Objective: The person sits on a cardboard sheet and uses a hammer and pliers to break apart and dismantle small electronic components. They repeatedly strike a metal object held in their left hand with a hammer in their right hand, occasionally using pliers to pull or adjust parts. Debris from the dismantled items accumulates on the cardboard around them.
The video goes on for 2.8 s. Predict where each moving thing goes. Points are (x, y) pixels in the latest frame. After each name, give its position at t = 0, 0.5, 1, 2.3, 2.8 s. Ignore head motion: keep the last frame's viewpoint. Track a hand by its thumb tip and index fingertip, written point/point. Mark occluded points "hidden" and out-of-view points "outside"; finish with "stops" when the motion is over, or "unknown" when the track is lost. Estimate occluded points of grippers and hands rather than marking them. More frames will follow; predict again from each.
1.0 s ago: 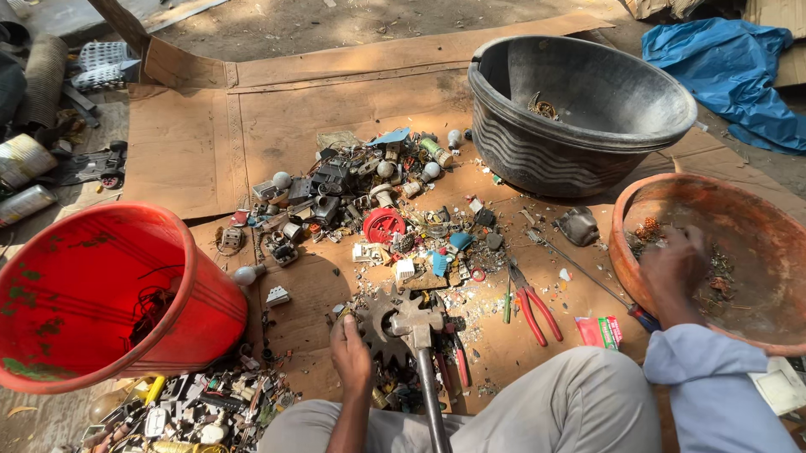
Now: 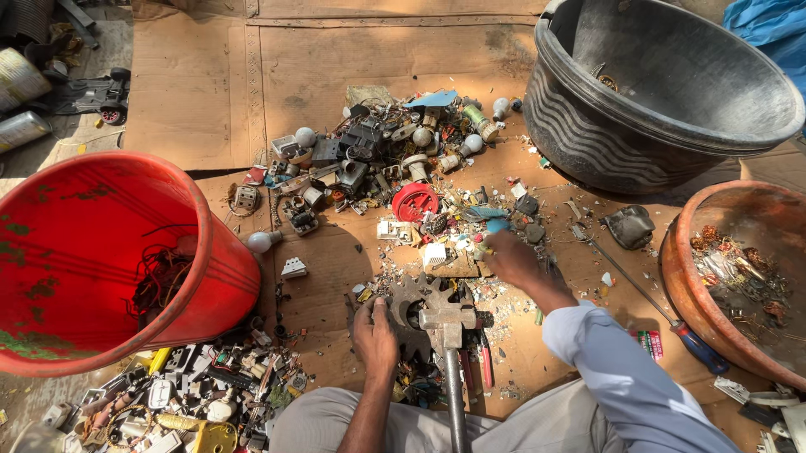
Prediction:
metal-handled hammer: (451, 362) (451, 362) (462, 377) (493, 399) (489, 402)
small dark electronic component: hidden (412, 319) (397, 326) hidden (391, 322)
left hand: (378, 301)/(377, 299) (422, 321)/(414, 303) (407, 331)/(399, 320) (354, 324)/(351, 322) (399, 328)/(395, 319)
right hand: (488, 248)/(492, 238) (470, 290)/(461, 282) (462, 342)/(464, 327) (474, 376)/(473, 379) (470, 376)/(466, 379)

